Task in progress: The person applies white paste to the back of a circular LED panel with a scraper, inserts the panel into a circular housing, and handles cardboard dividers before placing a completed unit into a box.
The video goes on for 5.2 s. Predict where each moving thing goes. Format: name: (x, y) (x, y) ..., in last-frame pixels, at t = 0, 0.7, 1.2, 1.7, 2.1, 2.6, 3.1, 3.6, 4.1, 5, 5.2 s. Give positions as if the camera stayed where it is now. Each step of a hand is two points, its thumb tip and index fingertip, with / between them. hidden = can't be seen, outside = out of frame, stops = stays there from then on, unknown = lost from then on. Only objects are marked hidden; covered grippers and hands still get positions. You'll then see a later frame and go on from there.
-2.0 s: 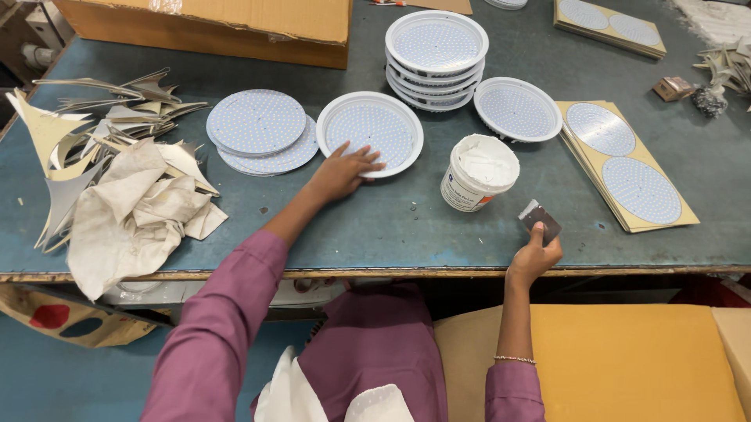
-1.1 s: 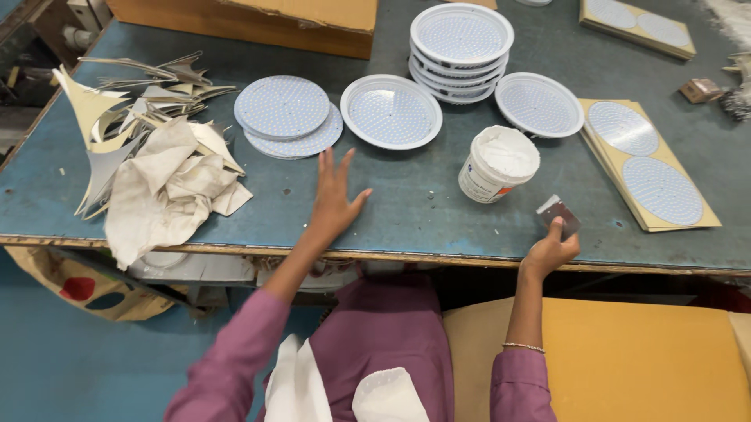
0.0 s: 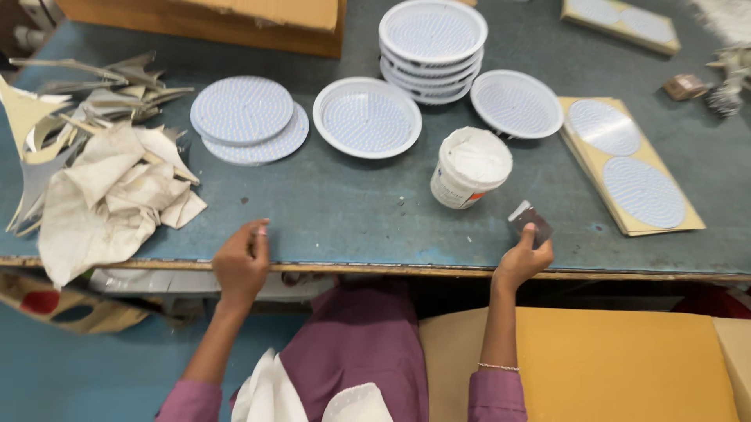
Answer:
metal scraper: (530, 223) (541, 243) (674, 374) (548, 408) (419, 304) (323, 270) (245, 270) (200, 271) (334, 268) (428, 220) (431, 219)
white round housing with bare metal base: hidden hidden outside outside outside outside outside (349, 255) (318, 232) (343, 221) (344, 224)
left hand: (261, 227)/(265, 220) (267, 262)/(269, 261) (278, 236)/(284, 235) outside (422, 320)/(417, 331) (311, 280)/(312, 296) (240, 270)/(244, 279) (205, 288)/(217, 289) (336, 287)/(343, 292) (287, 206)/(298, 186) (291, 214)/(296, 190)
right hand: (531, 225)/(530, 220) (546, 246)/(551, 249) (670, 389)/(690, 390) outside outside outside outside (393, 285)/(384, 292) (353, 280)/(343, 265) (435, 229)/(426, 219) (439, 227)/(430, 221)

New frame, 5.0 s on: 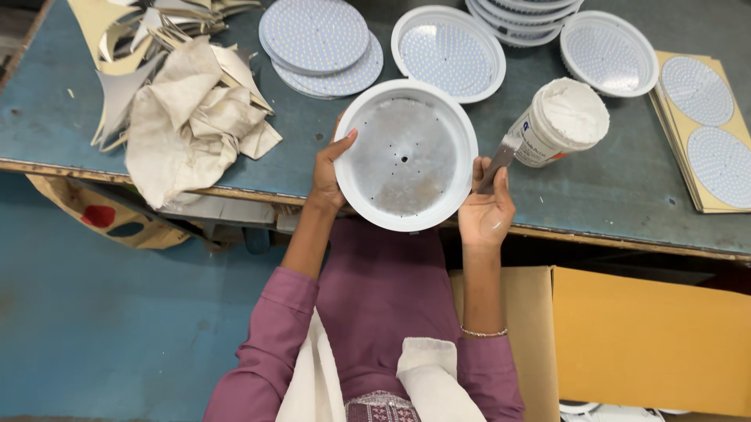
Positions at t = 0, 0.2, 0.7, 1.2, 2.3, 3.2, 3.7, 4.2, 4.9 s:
metal scraper: (499, 163) (500, 163) (498, 160) (395, 113) (213, 75) (292, 58) (518, 155) (514, 163) (513, 165)
white round housing with bare metal base: (405, 156) (405, 160) (409, 178) (406, 170) (406, 170) (406, 170) (406, 170) (410, 181) (408, 182)
off-white cloth rag: (194, 120) (194, 120) (194, 120) (205, 118) (205, 112) (219, 119) (216, 146) stops
left hand: (354, 133)/(362, 113) (359, 141)/(361, 116) (335, 151)/(323, 133) (149, 188)/(153, 189) (208, 153)/(204, 137) (216, 150)/(213, 135) (267, 180)/(228, 157) (424, 254)/(455, 232) (424, 254)/(452, 228)
right hand: (506, 173)/(497, 162) (507, 172)/(498, 165) (503, 174)/(494, 166) (404, 123)/(396, 116) (220, 78)/(213, 86) (304, 64)/(292, 60) (527, 163)/(518, 157) (524, 169)/(515, 163) (523, 169)/(511, 166)

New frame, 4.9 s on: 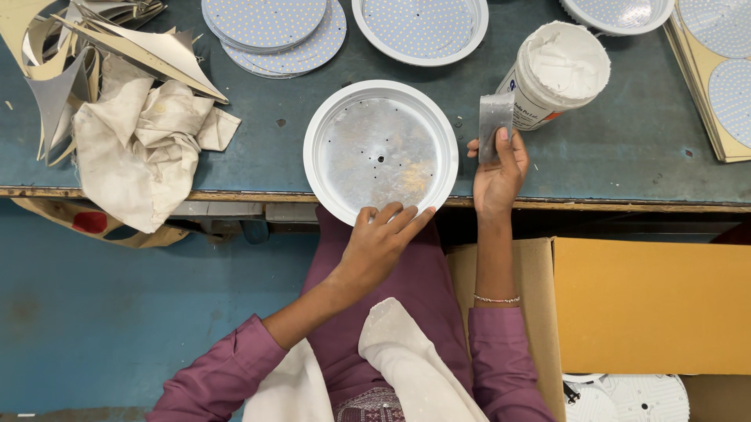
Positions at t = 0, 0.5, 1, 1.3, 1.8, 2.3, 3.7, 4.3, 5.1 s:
metal scraper: (495, 127) (499, 123) (496, 126) (492, 132) (486, 134) (482, 138) (469, 130) (614, 41) (604, 19)
white round housing with bare metal base: (380, 156) (382, 155) (386, 156) (382, 158) (376, 161) (375, 163) (361, 158) (372, 173) (382, 157)
left hand: (400, 236)/(428, 206) (403, 233)/(429, 203) (417, 223)/(417, 202) (419, 220)/(421, 203) (422, 213)/(418, 208) (425, 211)/(418, 213) (415, 215)/(410, 207) (315, 140)/(300, 149) (314, 121)/(300, 137)
right hand: (506, 131)/(493, 128) (509, 128)/(496, 127) (506, 131)/(495, 130) (500, 137)/(490, 138) (495, 139)/(483, 143) (491, 141)/(481, 141) (480, 134)/(463, 138) (617, 40)/(615, 25) (604, 21)/(595, 12)

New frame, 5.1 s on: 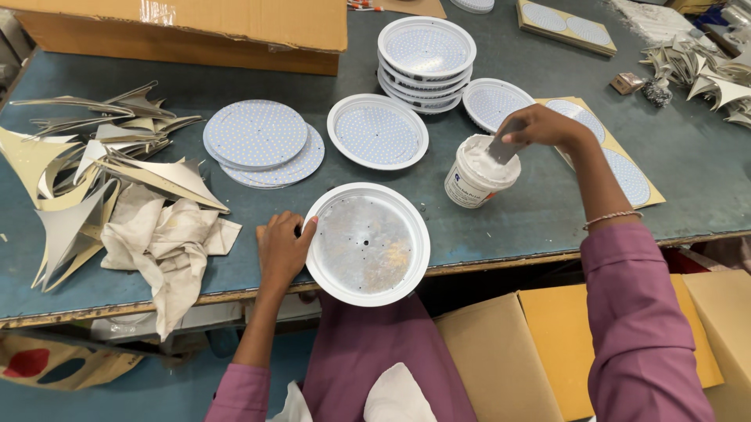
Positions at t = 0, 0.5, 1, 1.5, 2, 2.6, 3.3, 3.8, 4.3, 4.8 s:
metal scraper: (507, 141) (525, 131) (543, 132) (417, 177) (381, 224) (385, 228) (411, 211) (422, 191) (392, 206) (365, 255)
white round housing with bare metal base: (366, 244) (367, 237) (368, 238) (368, 238) (370, 238) (373, 237) (378, 233) (384, 237) (385, 227) (379, 224)
left hand: (316, 220)/(303, 234) (314, 212)/(305, 232) (314, 212)/(308, 232) (315, 212)/(310, 230) (316, 210)/(313, 228) (333, 209)/(335, 207) (371, 224)/(361, 190) (383, 215)/(376, 171) (379, 183)/(384, 157) (359, 166)/(373, 154)
right hand: (507, 142)/(500, 137) (531, 122)/(527, 118) (549, 126)/(546, 122) (433, 171)/(426, 165) (390, 245)/(376, 229) (402, 262)/(388, 243) (427, 212)/(417, 214) (414, 186)/(408, 194) (387, 212)/(383, 191) (376, 273)/(353, 257)

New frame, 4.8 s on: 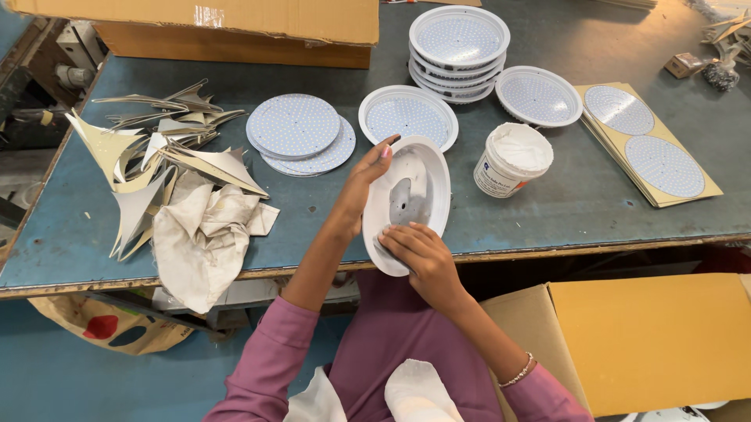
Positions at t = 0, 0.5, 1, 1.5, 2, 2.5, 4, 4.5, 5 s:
metal scraper: (393, 234) (438, 218) (420, 254) (426, 226) (407, 261) (407, 206) (399, 187) (411, 202) (357, 227)
white round housing with bare metal base: (406, 205) (408, 208) (410, 210) (401, 223) (397, 226) (394, 233) (398, 232) (388, 228) (387, 222)
left hand: (387, 149)/(401, 139) (396, 155)/(402, 142) (397, 163)/(401, 146) (388, 190)/(382, 165) (374, 196)/(372, 172) (370, 208)/(366, 181) (368, 209)/(367, 181) (345, 197)/(357, 177) (339, 186)/(355, 170)
right hand: (403, 252)/(382, 236) (444, 225)/(436, 211) (420, 266)/(417, 243) (422, 232)/(426, 228) (414, 275)/(403, 256) (415, 218)/(413, 200) (391, 194)/(398, 189) (404, 209)/(407, 195) (372, 246)/(351, 225)

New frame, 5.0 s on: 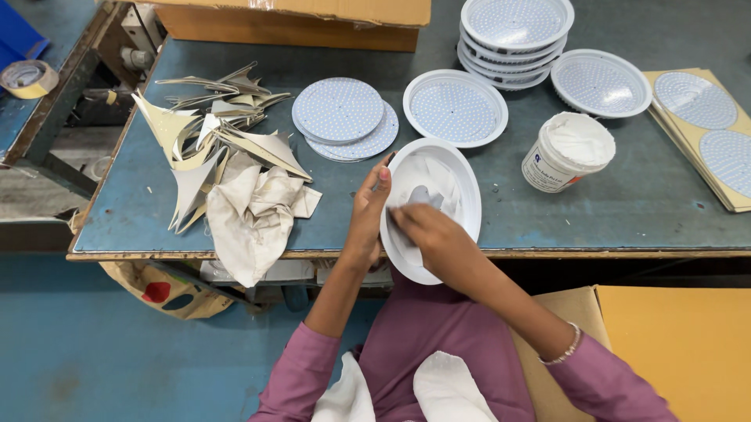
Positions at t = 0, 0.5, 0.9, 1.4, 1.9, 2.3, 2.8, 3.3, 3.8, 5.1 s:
metal scraper: (399, 215) (473, 246) (434, 263) (426, 188) (448, 196) (425, 257) (427, 209) (460, 231) (432, 213) (446, 207)
white round housing with bare metal base: (429, 211) (430, 212) (428, 211) (429, 214) (428, 216) (427, 219) (430, 221) (429, 221) (428, 220) (433, 230)
left hand: (384, 172)/(399, 157) (384, 170)/(398, 156) (384, 174)/(398, 159) (390, 181)/(394, 162) (394, 183)/(396, 164) (385, 185)/(389, 167) (388, 190)/(390, 170) (388, 193)/(390, 174) (390, 197)/(388, 176) (394, 213)/(390, 189)
right hand: (414, 234)/(393, 212) (480, 255)/(460, 235) (439, 275)/(435, 253) (439, 199)/(421, 175) (458, 202)/(447, 187) (441, 277)/(423, 253) (444, 220)/(428, 199) (463, 237)/(459, 223) (439, 226)/(424, 204) (454, 221)/(456, 196)

